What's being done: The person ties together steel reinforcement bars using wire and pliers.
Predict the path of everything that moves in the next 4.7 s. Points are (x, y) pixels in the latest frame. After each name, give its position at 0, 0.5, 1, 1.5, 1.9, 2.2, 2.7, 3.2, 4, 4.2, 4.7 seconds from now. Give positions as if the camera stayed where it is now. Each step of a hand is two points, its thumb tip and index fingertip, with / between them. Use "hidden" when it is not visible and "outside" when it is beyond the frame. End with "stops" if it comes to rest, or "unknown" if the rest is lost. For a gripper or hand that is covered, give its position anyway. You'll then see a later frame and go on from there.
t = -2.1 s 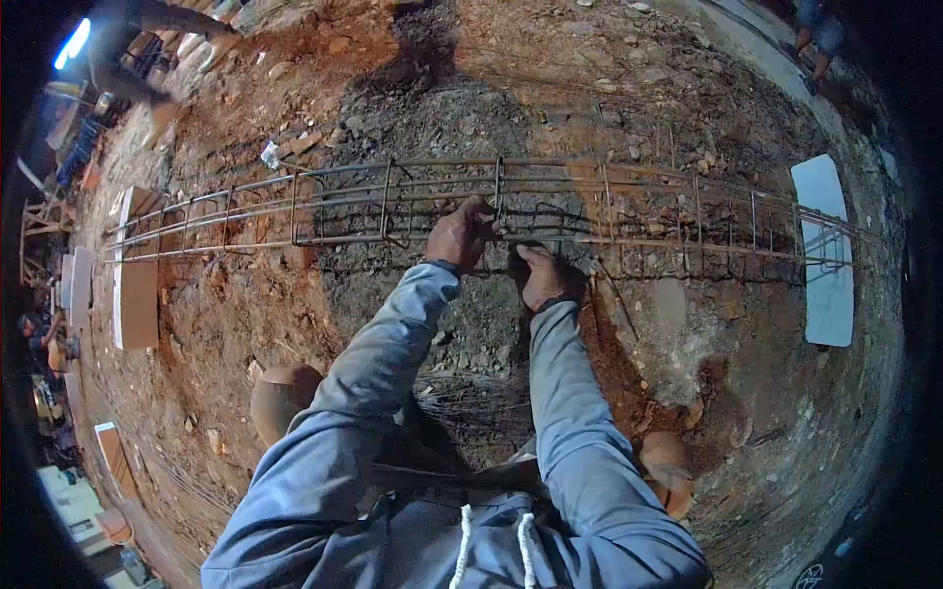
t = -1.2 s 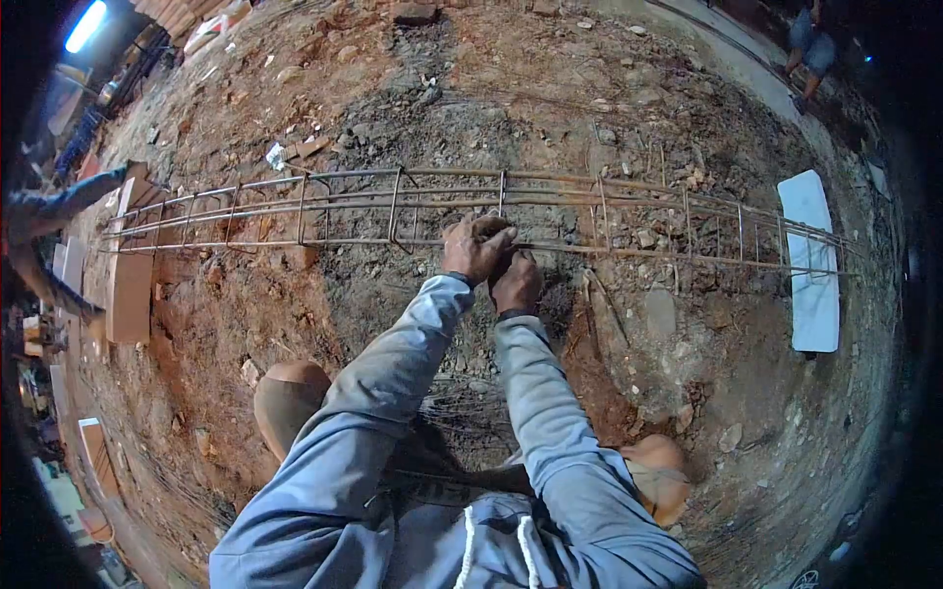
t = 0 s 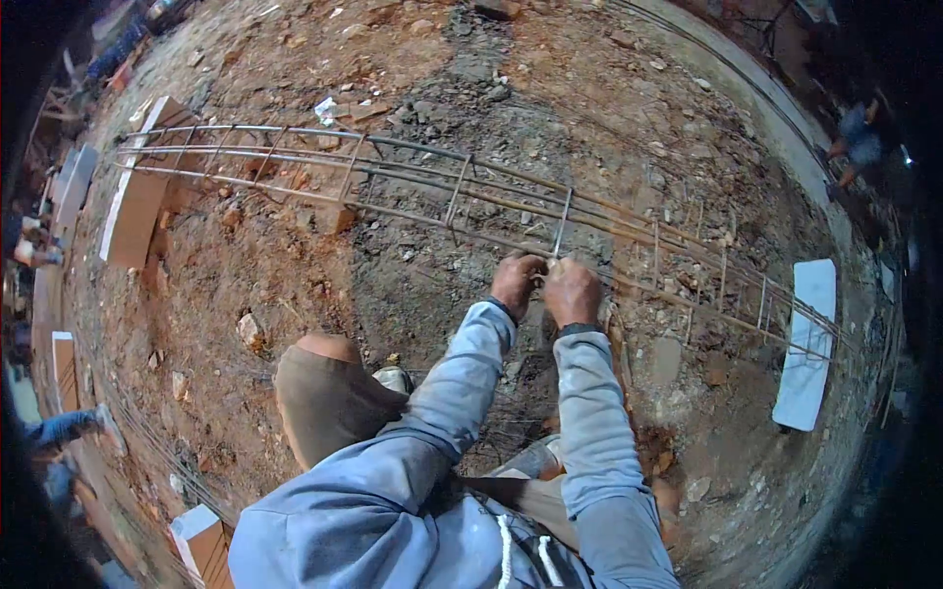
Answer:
long-handled steel pliers: (620, 348) (620, 348) (620, 348) (620, 348) (620, 348) (620, 348) (620, 348) (615, 332) (559, 312) (559, 306) (530, 333)
thin length of tie wire: (544, 274) (548, 273) (547, 267) (549, 270) (536, 278) (559, 262) (547, 289) (548, 278) (538, 284) (535, 283) (547, 295)
left hand: (540, 266)/(543, 264) (544, 243)/(547, 254) (550, 241)/(535, 266) (554, 249)/(554, 261) (555, 255)/(534, 287) (553, 250)/(553, 268) (554, 261)/(555, 272) (553, 268)/(539, 271) (533, 268)/(548, 277) (534, 268)/(548, 279) (558, 284)/(560, 297)
right hand: (554, 263)/(558, 274) (553, 265)/(560, 275) (551, 264)/(559, 272) (553, 267)/(558, 266) (542, 291)/(547, 291) (581, 251)/(586, 252) (565, 314)/(563, 315) (600, 361)/(622, 346) (554, 360)/(579, 327) (571, 358)/(578, 308) (509, 356)/(506, 363)

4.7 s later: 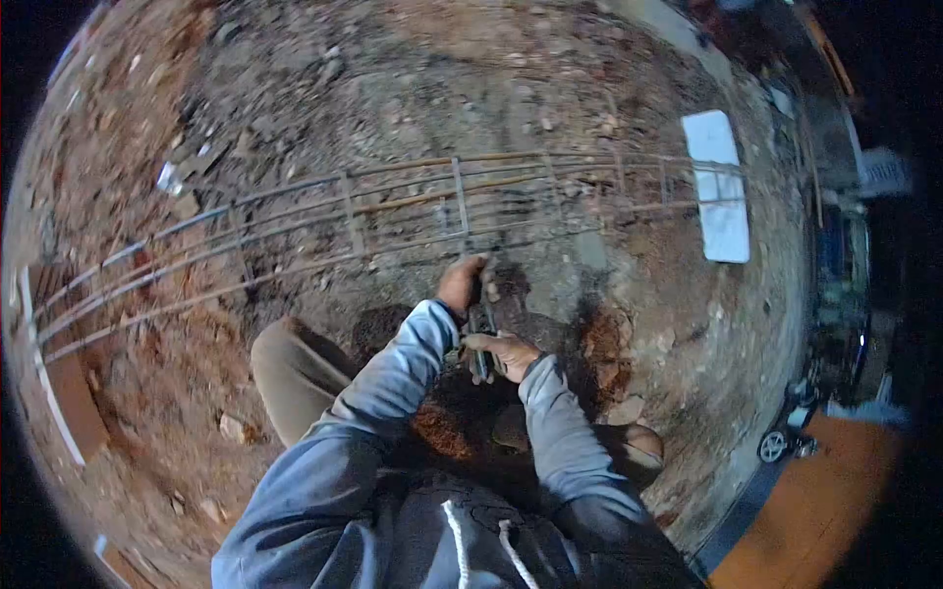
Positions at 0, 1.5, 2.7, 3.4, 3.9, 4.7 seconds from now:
long-handled steel pliers: (482, 321) (470, 329) (443, 289) stops
thin length of tie wire: (474, 269) (453, 285) (395, 318) (386, 250) (371, 279) (378, 268)
left hand: (479, 255)/(487, 266) (463, 291)/(444, 296) (364, 250)/(356, 252) (360, 247)/(354, 235) (359, 246)/(351, 245) (355, 256)/(344, 254)
right hand: (471, 342)/(469, 345) (470, 339)/(470, 346) (401, 312)/(396, 311) (402, 241)/(394, 246) (387, 309)/(395, 304) (414, 289)/(410, 278)

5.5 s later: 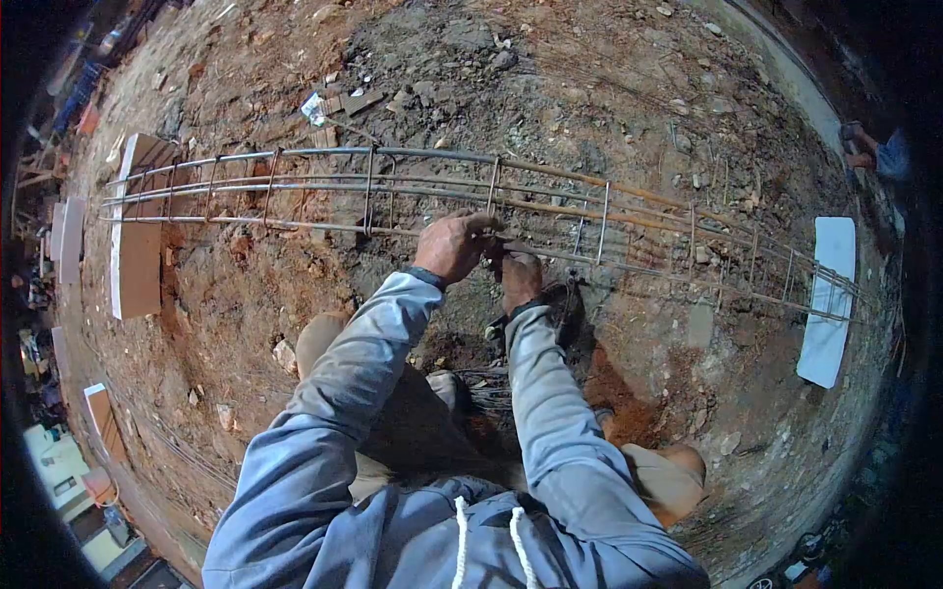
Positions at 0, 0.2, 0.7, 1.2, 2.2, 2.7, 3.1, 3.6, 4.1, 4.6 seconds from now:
long-handled steel pliers: (563, 302) (563, 302) (563, 302) (563, 302) (563, 302) (563, 302) (563, 302) (572, 302) (509, 333) (508, 302)
thin length of tie wire: (498, 244) (496, 246) (483, 257) (484, 258) (483, 266) (487, 249) (479, 271) (468, 283) (471, 279) (474, 276)
left hand: (488, 240)/(491, 223) (492, 241)/(490, 231) (480, 252)/(475, 244) (488, 259)/(485, 263) (470, 234)/(476, 236) (477, 242)/(485, 235) (485, 248)/(487, 259) (482, 251)/(484, 266) stops
right hand: (499, 251)/(493, 249) (500, 265)/(500, 256) (490, 256)/(497, 257) (480, 253)/(493, 259) (489, 271)/(496, 277) (500, 228)/(505, 224) (505, 296)/(503, 305) (548, 302)/(568, 301) (499, 346)/(507, 341) (522, 340)/(516, 280)

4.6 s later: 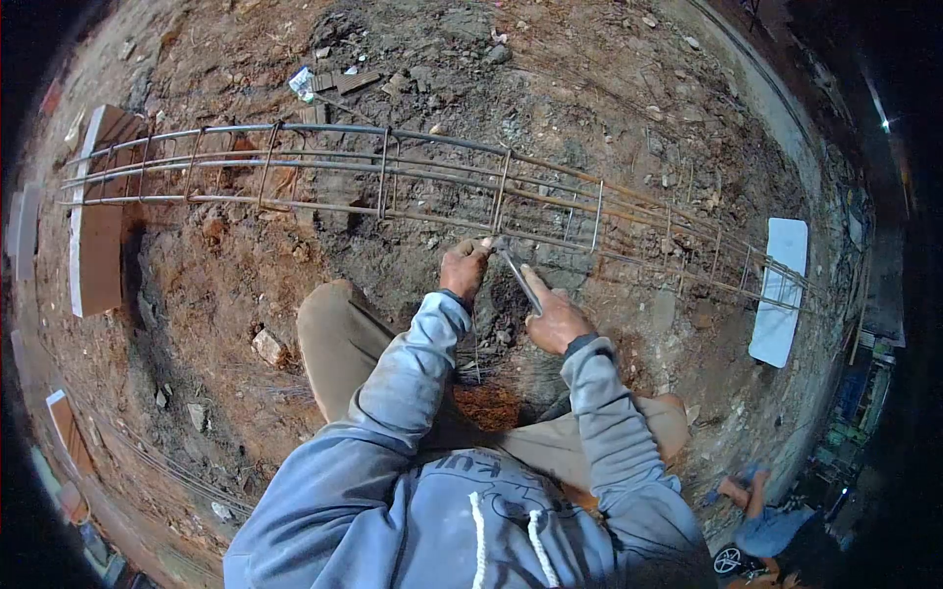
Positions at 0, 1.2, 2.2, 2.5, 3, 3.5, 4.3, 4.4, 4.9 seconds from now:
long-handled steel pliers: (525, 286) (512, 300) (492, 310) (519, 326) (501, 320) (501, 321) (447, 286) stops
thin length of tie wire: (483, 261) (500, 266) (495, 275) (493, 292) (519, 350) (575, 334) (416, 318) (416, 320) (406, 317)
left hand: (489, 239)/(488, 255) (516, 245)/(524, 259) (514, 257)/(509, 271) (504, 276)/(484, 294) (492, 324)/(508, 305) (514, 280)/(490, 276) (386, 203)/(378, 198) (386, 205)/(378, 200) (392, 183)/(385, 203)
right hand: (538, 320)/(529, 266) (495, 336)/(497, 336) (479, 331)/(480, 340) (522, 334)/(515, 348) (513, 350)/(499, 340) (577, 319)/(566, 317) (423, 315)/(417, 314) (422, 321)/(417, 317) (413, 316)/(414, 313)

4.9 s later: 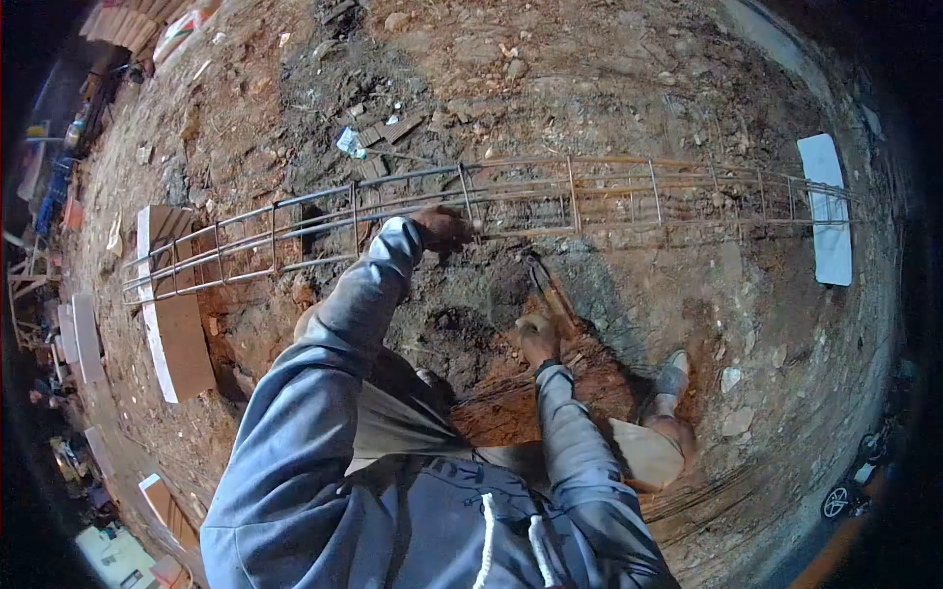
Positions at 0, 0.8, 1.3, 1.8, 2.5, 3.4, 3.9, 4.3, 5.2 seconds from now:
thin length of tie wire: (516, 327) (497, 235) (497, 237) (496, 276) (481, 240) (469, 258) (471, 252) (468, 250) (462, 253)
left hand: (478, 212)/(473, 231) (477, 212)/(473, 217) (476, 215)/(469, 225) (486, 231)/(468, 228) (478, 230)/(467, 217) (458, 257)/(464, 253) (468, 247)/(472, 248) (456, 240)/(469, 237) (467, 240)/(469, 240)
right hand: (523, 324)/(521, 321) (511, 225)/(509, 242) (513, 229)/(509, 244) (513, 308)/(513, 306) (490, 250)/(483, 241) (476, 254)/(482, 255) (473, 246)/(481, 252) (474, 246)/(483, 250) (466, 269)/(468, 268)

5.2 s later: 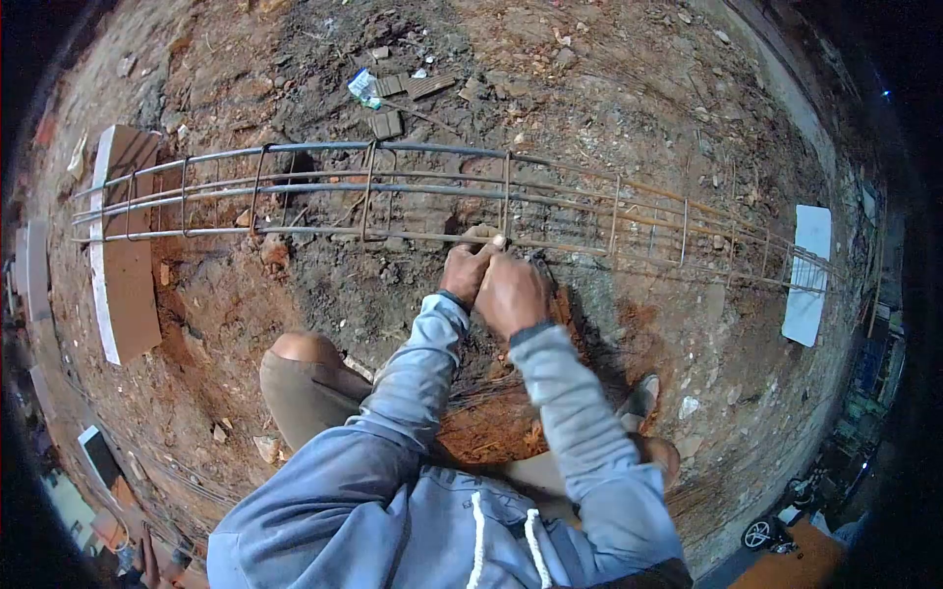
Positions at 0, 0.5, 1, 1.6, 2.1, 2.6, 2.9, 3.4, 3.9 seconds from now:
long-handled steel pliers: (561, 305) (561, 305) (547, 299) (541, 301) (547, 329) (539, 316) (532, 302) (503, 330) (508, 313)
thin length of tie wire: (492, 253) (498, 271) (496, 263) (495, 263) (489, 268) (497, 267) (496, 265) (499, 278) (505, 272)
left hand: (500, 238)/(498, 238) (495, 246)/(504, 270) (501, 247)/(497, 265) (500, 248)/(491, 254) (490, 254)/(497, 269) (488, 257)/(507, 265) (493, 255)/(504, 272) (519, 273)/(530, 280) (518, 272)/(514, 278)
right hand: (497, 274)/(498, 272) (498, 275)/(489, 283) (537, 328)/(565, 308) (535, 313)/(537, 313) (535, 354)/(532, 338) (536, 354)/(540, 338) (540, 347)/(554, 304) (516, 363)/(490, 371) (490, 349)/(498, 341)

